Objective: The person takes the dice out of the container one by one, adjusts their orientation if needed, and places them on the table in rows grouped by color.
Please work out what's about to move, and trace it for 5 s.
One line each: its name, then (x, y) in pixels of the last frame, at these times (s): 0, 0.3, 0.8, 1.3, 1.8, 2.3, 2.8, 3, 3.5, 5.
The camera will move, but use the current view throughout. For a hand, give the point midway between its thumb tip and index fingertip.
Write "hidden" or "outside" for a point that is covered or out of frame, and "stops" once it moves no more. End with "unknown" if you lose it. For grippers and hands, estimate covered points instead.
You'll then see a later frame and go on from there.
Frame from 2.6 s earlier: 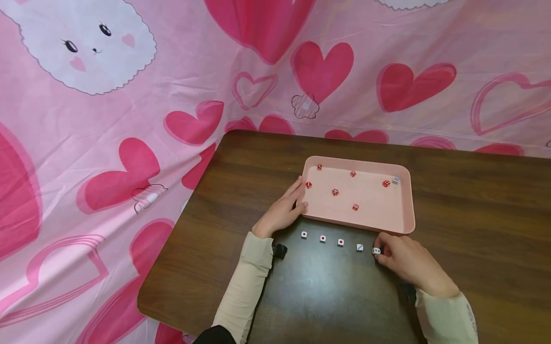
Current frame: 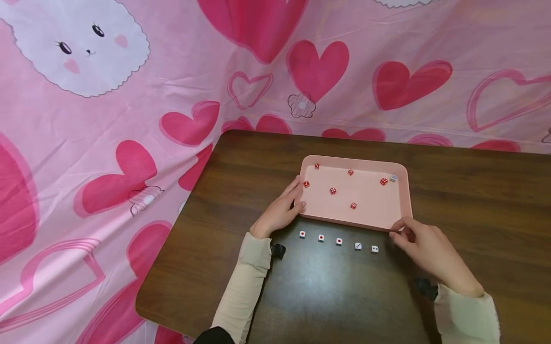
white die: (393, 178) (393, 178) (393, 178) (393, 178) (392, 178) (392, 181) (392, 185) (392, 185) (392, 186) (399, 188)
right hand: (394, 236) (401, 226) (405, 204) (404, 186) (395, 183) (394, 184) (395, 188) (395, 189) (394, 191) (401, 193)

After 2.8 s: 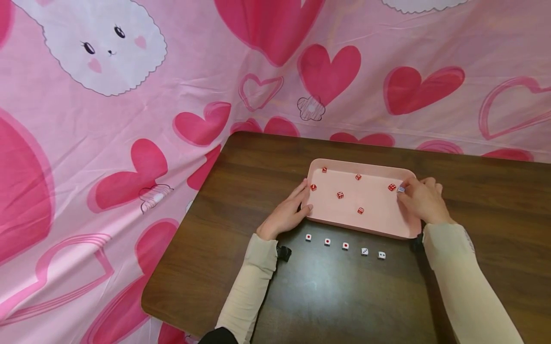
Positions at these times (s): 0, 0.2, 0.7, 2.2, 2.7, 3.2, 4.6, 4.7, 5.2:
white die: (401, 189) (402, 190) (402, 190) (409, 192) (410, 196) (410, 199) (409, 218) (409, 219) (411, 229)
right hand: (403, 193) (403, 194) (403, 196) (410, 198) (411, 200) (412, 204) (412, 223) (412, 224) (413, 234)

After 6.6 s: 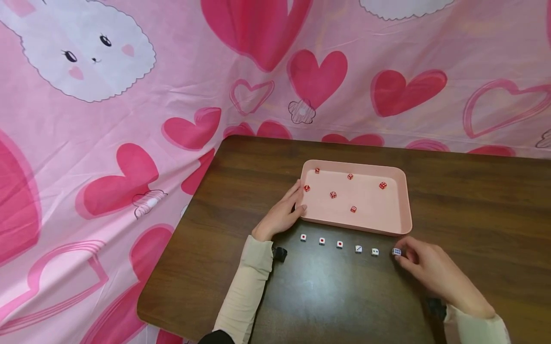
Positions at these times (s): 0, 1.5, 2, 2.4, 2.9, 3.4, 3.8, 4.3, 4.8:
right hand: (398, 259) (395, 263) (395, 262) (401, 249) (407, 210) (397, 211) (392, 209) stops

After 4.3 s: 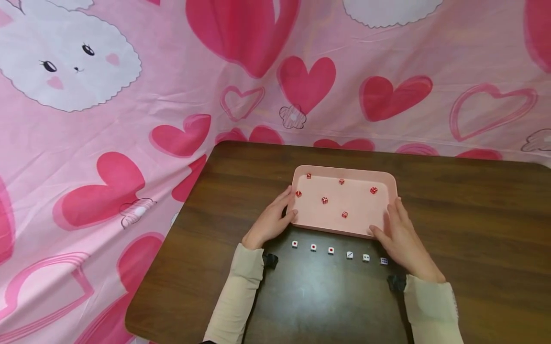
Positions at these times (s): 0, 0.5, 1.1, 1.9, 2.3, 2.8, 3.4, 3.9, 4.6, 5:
red die: (299, 194) (299, 194) (299, 194) (300, 198) (301, 201) (300, 202) (300, 203) (300, 202) (297, 203) (296, 207)

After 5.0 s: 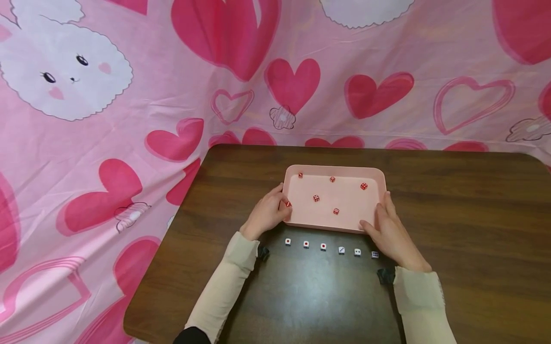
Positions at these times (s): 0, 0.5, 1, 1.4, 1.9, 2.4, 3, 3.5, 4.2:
red die: (288, 204) (285, 208) (282, 214) (280, 221) (279, 233) (280, 242) (280, 252) (282, 258) (285, 261)
left hand: (288, 210) (286, 215) (284, 219) (281, 227) (279, 238) (279, 248) (280, 259) (282, 266) (284, 267)

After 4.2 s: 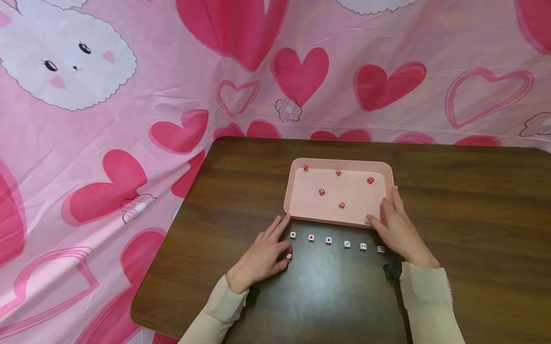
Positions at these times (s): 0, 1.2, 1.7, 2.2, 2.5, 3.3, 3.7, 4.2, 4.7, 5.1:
left hand: (289, 262) (290, 261) (290, 261) (291, 259) (290, 252) (287, 211) (290, 190) (300, 183) (304, 183) (307, 179)

